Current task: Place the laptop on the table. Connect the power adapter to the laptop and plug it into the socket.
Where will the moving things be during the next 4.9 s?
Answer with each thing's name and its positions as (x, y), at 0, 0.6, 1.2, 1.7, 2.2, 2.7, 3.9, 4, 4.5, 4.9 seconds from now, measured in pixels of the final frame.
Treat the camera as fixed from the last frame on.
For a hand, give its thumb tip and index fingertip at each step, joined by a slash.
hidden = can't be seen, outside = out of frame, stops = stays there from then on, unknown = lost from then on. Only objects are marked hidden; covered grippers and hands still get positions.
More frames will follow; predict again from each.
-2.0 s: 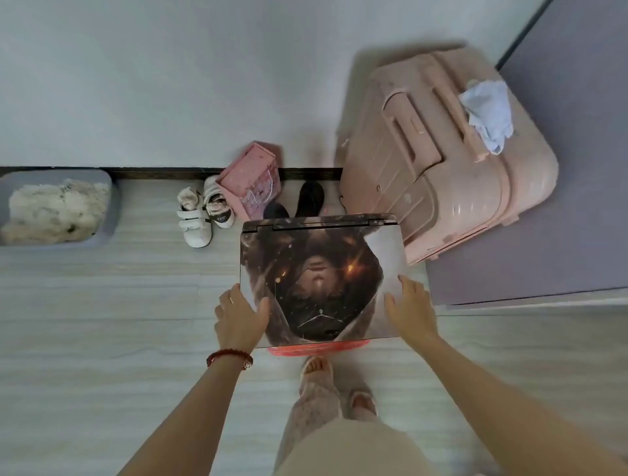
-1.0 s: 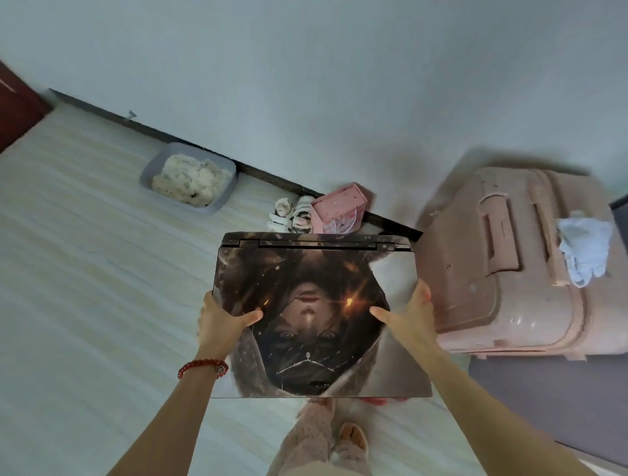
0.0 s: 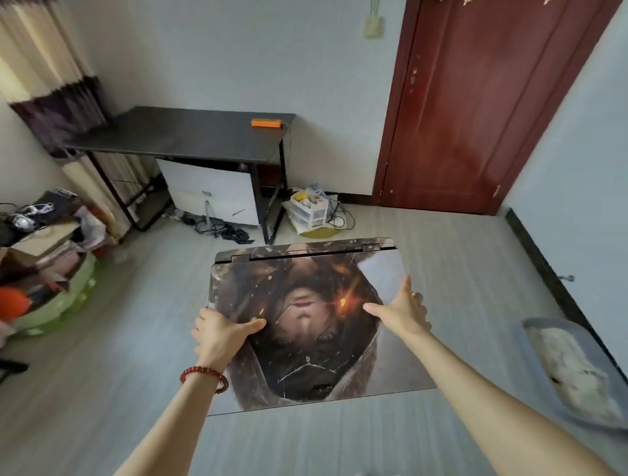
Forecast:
laptop with printed lid: (314, 324) (230, 209) (180, 160) (171, 142) (181, 137) (200, 141) (204, 136) (201, 132) stops
left hand: (265, 320)/(216, 315) (190, 196)/(153, 205) (143, 142)/(117, 146) (141, 122)/(120, 127) (153, 115)/(141, 118) (177, 117)/(169, 122) (175, 117)/(168, 115) (167, 115)/(163, 114) (93, 133)/(92, 136) (26, 181)/(23, 186)
right hand: (363, 304)/(410, 275) (251, 174)/(276, 155) (189, 131)/(211, 120) (178, 117)/(197, 112) (183, 113)/(201, 111) (205, 117)/(220, 116) (206, 119)/(215, 116) (194, 115)/(199, 116) (119, 122)/(117, 126) (49, 159)/(47, 163)

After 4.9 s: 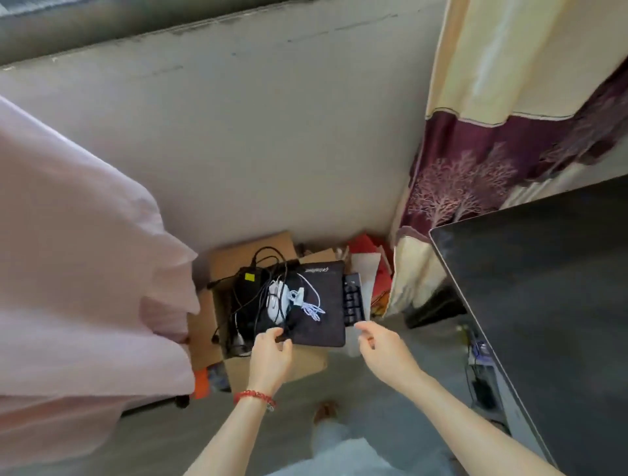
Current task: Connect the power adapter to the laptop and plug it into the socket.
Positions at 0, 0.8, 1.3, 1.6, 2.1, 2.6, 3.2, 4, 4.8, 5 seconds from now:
black power adapter with cables: (249, 290) (250, 291) (248, 301) (239, 280) (257, 181) outside hidden outside outside hidden
left hand: (289, 341)/(282, 331) (279, 290)/(262, 291) (231, 280)/(239, 287) (226, 259)/(234, 265) (233, 72)/(248, 91) unknown
right hand: (361, 333)/(354, 321) (319, 289)/(317, 279) (268, 271)/(265, 236) (259, 263)/(244, 220) (328, 107)/(303, 82) unknown

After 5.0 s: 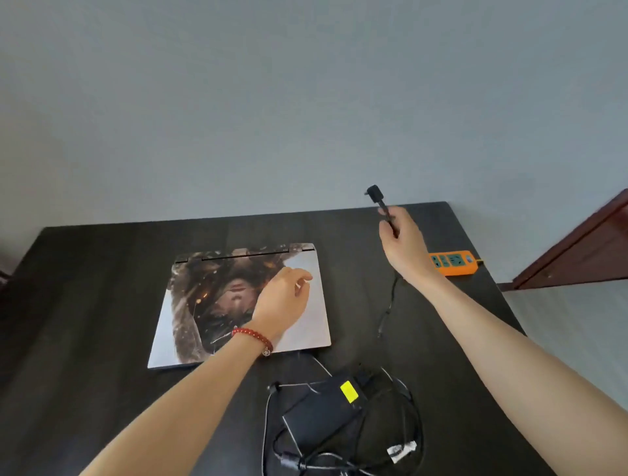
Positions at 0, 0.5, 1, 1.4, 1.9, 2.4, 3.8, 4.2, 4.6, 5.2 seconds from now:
black power adapter with cables: (326, 410) (344, 327) (282, 229) (280, 237) (282, 234) (276, 241) (271, 243) stops
left hand: (304, 282)/(311, 278) (261, 252)/(261, 246) (268, 249)/(271, 252) (267, 248)/(265, 256) (273, 246)/(275, 248) (264, 249)/(264, 254) (262, 250)/(264, 254) (260, 250)/(263, 253) (258, 249)/(261, 250) (256, 250)/(260, 246)
right hand: (385, 220)/(377, 213) (319, 209)/(319, 204) (284, 232)/(282, 228) (284, 238)/(281, 235) (288, 234)/(288, 232) (280, 241)/(278, 239) (275, 239)/(268, 240) (275, 239)/(265, 242) stops

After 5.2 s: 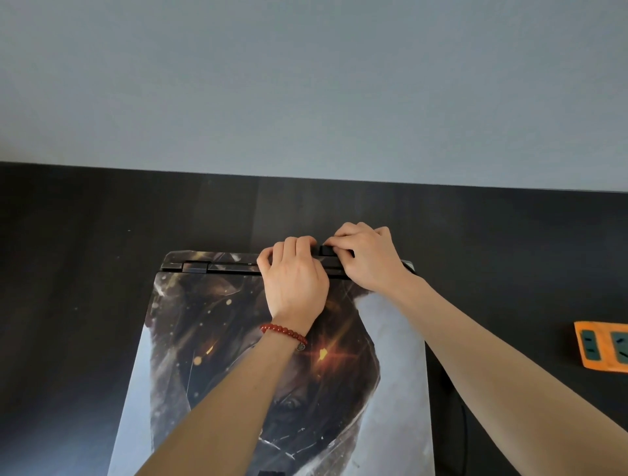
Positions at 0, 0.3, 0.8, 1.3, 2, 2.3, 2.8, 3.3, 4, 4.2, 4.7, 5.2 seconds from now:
black power adapter with cables: (328, 250) (331, 254) outside outside outside outside outside outside outside outside outside outside
left hand: (304, 258)/(310, 248) (305, 261)/(309, 249) (334, 435)/(341, 405) outside outside outside outside outside outside outside (550, 255)/(606, 214) outside
right hand: (336, 242)/(322, 244) (343, 250)/(326, 243) outside/(478, 461) outside outside outside outside outside unknown

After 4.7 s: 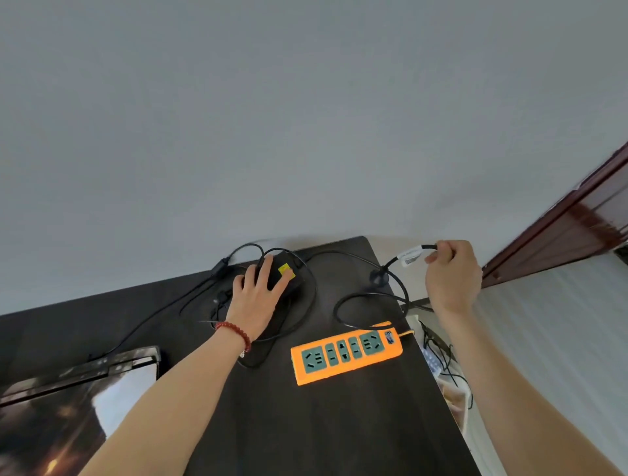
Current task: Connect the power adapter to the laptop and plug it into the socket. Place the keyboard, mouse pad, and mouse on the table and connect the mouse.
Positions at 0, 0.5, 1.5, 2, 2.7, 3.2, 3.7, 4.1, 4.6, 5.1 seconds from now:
black power adapter with cables: (273, 287) (274, 283) (267, 282) (265, 285) (265, 285) (263, 285) (264, 283) (258, 291) stops
left hand: (268, 305)/(286, 267) (294, 281)/(287, 250) (285, 305)/(297, 300) (302, 329)/(295, 334) (314, 345)/(304, 349) (317, 351)/(306, 359) (316, 351)/(306, 356) (258, 430)/(238, 394) unknown
right hand: (449, 244)/(438, 245) (417, 233)/(397, 235) (364, 273)/(374, 259) (375, 260)/(371, 247) (375, 307)/(376, 275) (356, 369)/(352, 336) (347, 380)/(350, 333) (318, 429)/(310, 397) unknown

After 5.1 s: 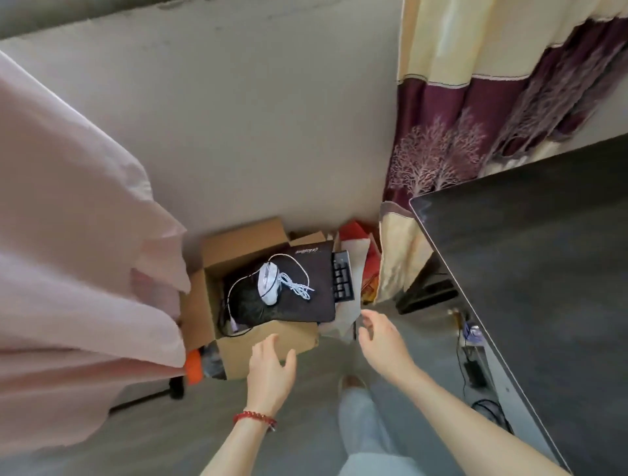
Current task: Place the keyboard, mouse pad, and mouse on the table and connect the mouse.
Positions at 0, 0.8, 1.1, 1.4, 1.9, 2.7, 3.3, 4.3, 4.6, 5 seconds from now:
black keyboard: (332, 278) (290, 284) (280, 282) (263, 270) (276, 238) outside outside outside outside outside
black mouse pad: (283, 287) (288, 281) (276, 278) (255, 269) (259, 235) outside outside outside outside outside
white wired mouse: (269, 283) (270, 273) (257, 272) (239, 274) (227, 238) outside outside outside outside outside
left hand: (290, 349)/(275, 333) (282, 271)/(263, 262) (265, 273)/(252, 263) (245, 279)/(234, 264) (243, 250)/(225, 221) outside outside outside outside outside
right hand: (361, 328)/(360, 310) (317, 270)/(346, 261) (301, 265)/(325, 257) (276, 252)/(294, 241) (297, 219)/(326, 196) unknown

